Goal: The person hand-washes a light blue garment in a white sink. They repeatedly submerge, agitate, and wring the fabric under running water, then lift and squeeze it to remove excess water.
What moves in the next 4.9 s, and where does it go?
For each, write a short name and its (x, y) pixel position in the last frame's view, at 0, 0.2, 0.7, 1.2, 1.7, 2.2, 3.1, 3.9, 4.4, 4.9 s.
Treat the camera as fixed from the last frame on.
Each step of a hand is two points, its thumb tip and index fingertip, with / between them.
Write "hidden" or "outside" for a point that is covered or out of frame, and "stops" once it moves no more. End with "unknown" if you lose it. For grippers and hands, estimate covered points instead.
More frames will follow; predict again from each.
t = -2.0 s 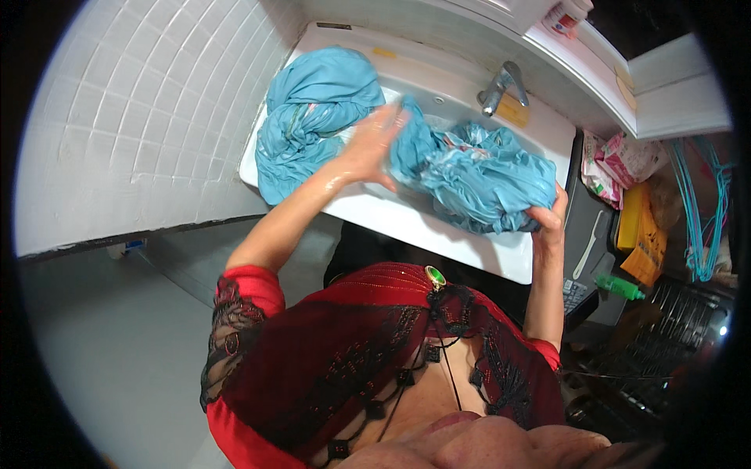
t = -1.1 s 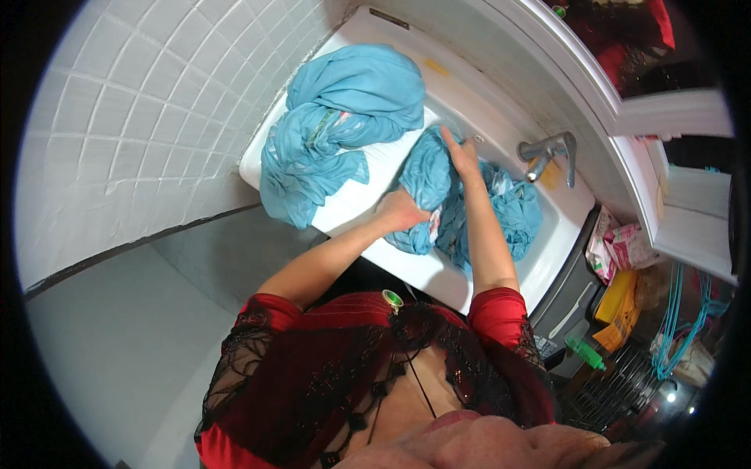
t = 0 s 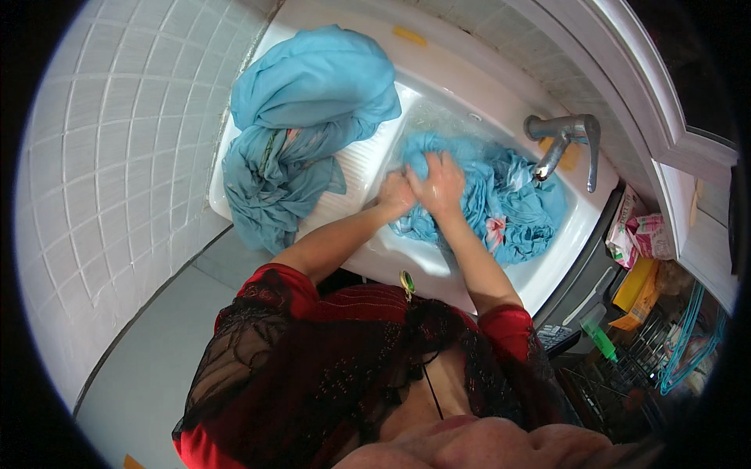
light blue floral garment: (483, 197) (483, 200) (455, 193) (480, 194) (486, 192) (485, 197) (484, 193) (484, 192) (457, 189) (481, 195)
left hand: (412, 177)/(408, 182) (414, 173)/(409, 177) (418, 185)/(407, 186) (408, 163)/(407, 173) (413, 174)/(409, 177) (398, 162)/(404, 158) (411, 180)/(408, 180) (409, 174)/(407, 169) (408, 181)/(404, 183) (404, 161)/(403, 160)
right hand: (410, 173)/(425, 158) (419, 135)/(439, 126) (421, 135)/(431, 105) (418, 209)/(428, 192) (414, 130)/(427, 119) (455, 187)/(458, 169) (418, 126)/(428, 117) (415, 168)/(426, 154) (426, 115)/(432, 107) (412, 213)/(420, 187)

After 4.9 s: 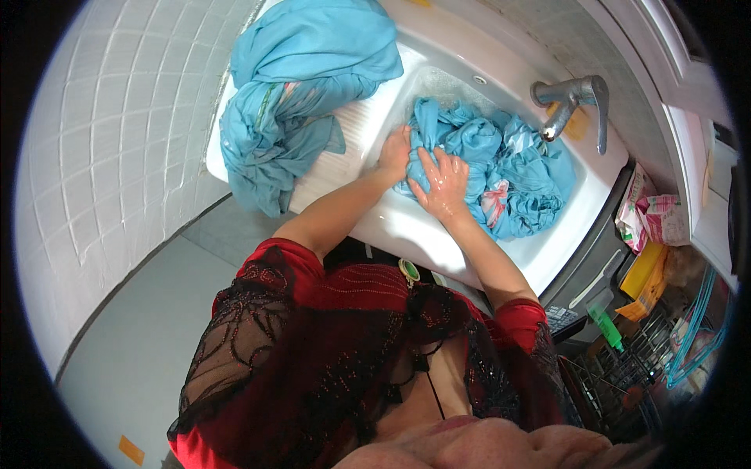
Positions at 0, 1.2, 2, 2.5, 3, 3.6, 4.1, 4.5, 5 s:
light blue floral garment: (487, 164) (463, 158) (488, 169) (496, 173) (485, 167) (489, 182) (519, 214) (470, 198) (434, 180)
left hand: (408, 129)/(407, 128) (437, 108)/(430, 74) (431, 148)/(436, 130) (433, 108)/(428, 98) (418, 181)/(405, 127) (436, 183)/(464, 127) (444, 209)/(503, 193) (405, 193)/(455, 74) (426, 212)/(470, 84)
right hand: (415, 179)/(423, 151) (459, 91)/(472, 92) (440, 153)/(450, 131) (452, 112)/(458, 111) (458, 140)/(473, 131) (440, 207)/(461, 186) (444, 189)/(512, 146) (467, 179)/(498, 144) (441, 212)/(541, 115)

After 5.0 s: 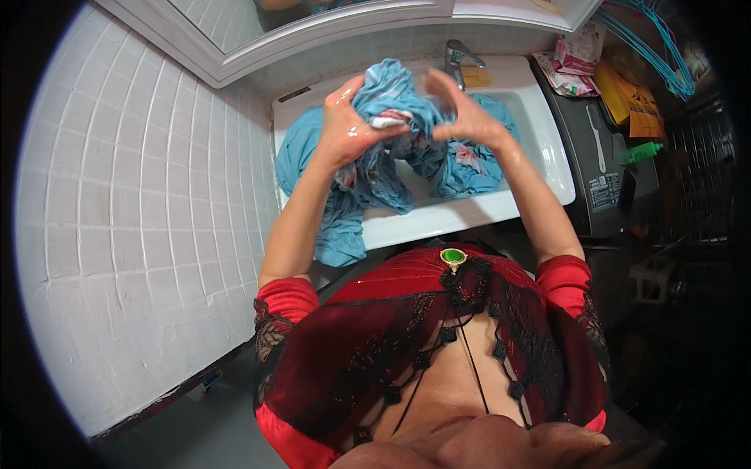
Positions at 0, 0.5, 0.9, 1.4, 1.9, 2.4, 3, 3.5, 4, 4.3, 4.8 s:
light blue floral garment: (408, 131) (394, 130) (469, 104) (490, 103) (454, 156) (455, 135) (460, 93) (459, 146) (462, 161) (433, 170) (461, 85)
left hand: (406, 130)/(379, 81) (392, 123)/(340, 63) (402, 129)/(375, 101) (490, 133)/(469, 10) (432, 175)/(414, 137) (422, 145)/(396, 96) (393, 47)/(379, 11) (427, 191)/(405, 103) (434, 197)/(418, 153) (421, 198)/(339, 104) (168, 6)/outside
right hand: (428, 146)/(430, 80) (423, 174)/(422, 148) (553, 78)/(538, 67) (489, 63)/(474, 53) (456, 209)/(455, 140) (501, 120)/(508, 97) outside (476, 122)/(474, 101) (462, 200)/(467, 131) (460, 185)/(478, 143) (566, 56)/(554, 46)

